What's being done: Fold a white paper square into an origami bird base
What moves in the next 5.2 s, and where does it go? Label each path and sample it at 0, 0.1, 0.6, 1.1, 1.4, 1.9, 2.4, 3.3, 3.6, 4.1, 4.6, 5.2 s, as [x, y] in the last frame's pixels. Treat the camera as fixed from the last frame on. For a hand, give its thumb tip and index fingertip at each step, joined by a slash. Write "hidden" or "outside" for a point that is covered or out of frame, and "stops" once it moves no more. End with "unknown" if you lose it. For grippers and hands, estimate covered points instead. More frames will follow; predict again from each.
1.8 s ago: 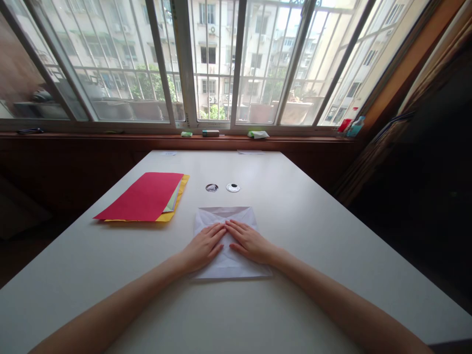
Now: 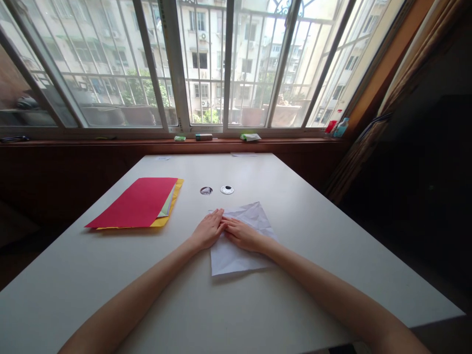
white paper square: [237, 239] [240, 239] [240, 244] [224, 250] [225, 254] [223, 246] [224, 251] [216, 244] [204, 241] [232, 276] [227, 290] [228, 293]
left hand: [227, 227]/[226, 217] [227, 229]/[227, 218] [225, 240]/[220, 221] [193, 244]/[187, 229] [197, 246]/[191, 231] [197, 240]/[200, 243] [193, 242]/[195, 242] [174, 221]/[189, 224] [191, 229]/[195, 226] [232, 257]/[231, 252] [214, 238]/[215, 238] [213, 240]/[213, 242]
right hand: [224, 235]/[217, 228] [232, 231]/[229, 216] [252, 222]/[257, 209] [244, 233]/[250, 218] [244, 233]/[249, 210] [246, 231]/[243, 222] [247, 233]/[243, 232] [248, 237]/[242, 234] [236, 275]/[221, 254] [233, 240]/[230, 237] [230, 246]/[228, 246] [233, 245]/[232, 246]

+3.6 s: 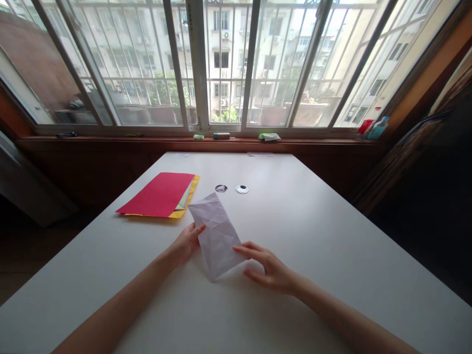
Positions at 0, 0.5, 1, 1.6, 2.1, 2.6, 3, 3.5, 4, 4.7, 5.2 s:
white paper square: [217, 236] [243, 273] [237, 285] [239, 288] [241, 287] [237, 291] [237, 288] [232, 281] [237, 275] [240, 251] [240, 251]
left hand: [206, 223]/[209, 221] [244, 254]/[242, 250] [228, 234]/[228, 235] [227, 235]/[226, 238] [227, 236]/[228, 236] [231, 243]/[232, 246] [229, 241]/[226, 248] [227, 238]/[225, 234] [220, 237]/[229, 224] [240, 231]/[242, 223] [247, 242]/[256, 243]
right hand: [247, 273]/[233, 250] [246, 238]/[242, 236] [243, 244]/[240, 243] [246, 243]/[244, 244] [246, 242]/[245, 242] [242, 245]/[248, 252] [248, 237]/[252, 250] [247, 241]/[240, 240] [240, 248]/[234, 235] [246, 235]/[241, 219] [250, 247]/[241, 218]

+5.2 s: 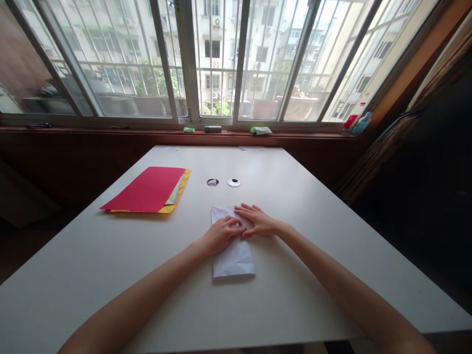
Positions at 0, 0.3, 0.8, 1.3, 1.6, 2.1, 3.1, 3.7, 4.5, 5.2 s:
white paper square: [232, 243] [231, 244] [231, 243] [229, 249] [226, 247] [228, 250] [227, 248] [223, 257] stops
left hand: [238, 234]/[247, 234] [239, 237]/[248, 226] [239, 238]/[247, 228] [221, 237]/[221, 232] [222, 237]/[226, 232] [224, 255]/[230, 236] [223, 256]/[225, 238] [222, 268]/[225, 248] stops
right hand: [241, 238]/[233, 211] [244, 251]/[235, 213] [253, 281]/[241, 226] [261, 243]/[248, 239] [215, 282]/[219, 238] [242, 259]/[242, 230] [241, 235]/[241, 222] [240, 266]/[235, 268] [240, 275]/[233, 273] [238, 278]/[237, 279]

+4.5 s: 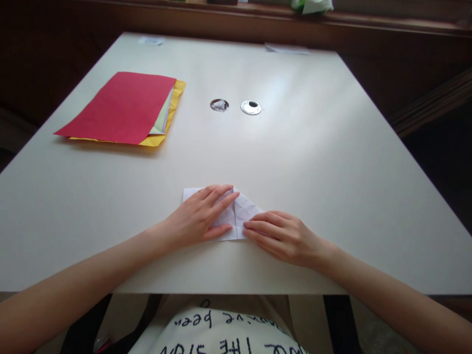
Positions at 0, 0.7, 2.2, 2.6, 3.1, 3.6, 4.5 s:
left hand: [230, 225]/[237, 197] [229, 226]/[237, 198] [226, 252]/[235, 232] [222, 248]/[228, 242] [221, 246]/[228, 240] [221, 246]/[229, 240] [229, 254]/[239, 209]
right hand: [256, 237]/[246, 234] [252, 238]/[250, 238] [259, 245]/[249, 241] [256, 250]/[243, 245] [255, 250]/[241, 244] stops

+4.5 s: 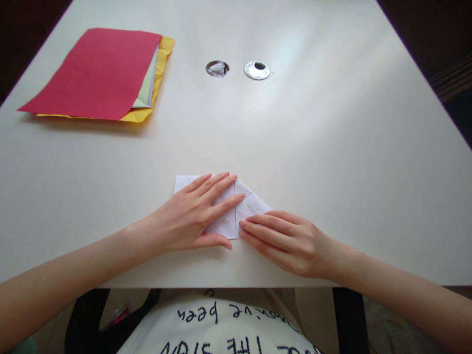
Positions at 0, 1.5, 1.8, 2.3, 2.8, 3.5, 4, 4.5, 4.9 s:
left hand: [232, 247]/[243, 196] [241, 214]/[240, 201] stops
right hand: [260, 246]/[246, 237] [251, 191]/[261, 187] [241, 187]/[251, 179] [250, 204]/[258, 181] [274, 218]/[271, 196] [294, 235]/[291, 212] [293, 213]/[298, 208] [253, 189]/[274, 190] [238, 174]/[260, 177]

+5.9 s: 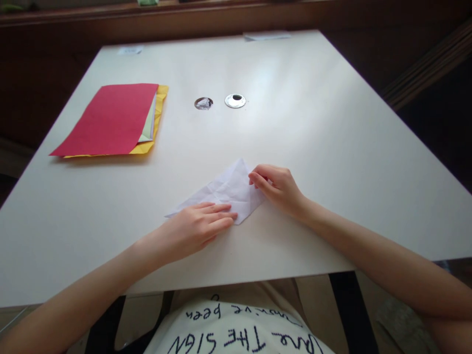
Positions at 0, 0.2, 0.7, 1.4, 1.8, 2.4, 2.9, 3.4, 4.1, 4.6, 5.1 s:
white paper square: [229, 197] [228, 195] [235, 195] [236, 205] [229, 207] [228, 210] [231, 213] stops
left hand: [220, 227]/[235, 226] [221, 225]/[233, 222] [199, 203]/[212, 196] [225, 215]/[234, 201] [223, 211]/[228, 193] [223, 214]/[226, 209] [230, 231]/[228, 215] [232, 232]/[228, 214] [232, 231]/[226, 215] [231, 232]/[233, 209] [231, 232]/[233, 205]
right hand: [248, 174]/[254, 187] [245, 211]/[243, 189] [269, 178]/[270, 169] [255, 190]/[259, 181] [251, 199]/[247, 203] [251, 223]/[244, 222] [252, 233]/[244, 233] [252, 235]/[247, 236] [252, 234]/[247, 237] [252, 234]/[245, 235] [250, 235]/[244, 234]

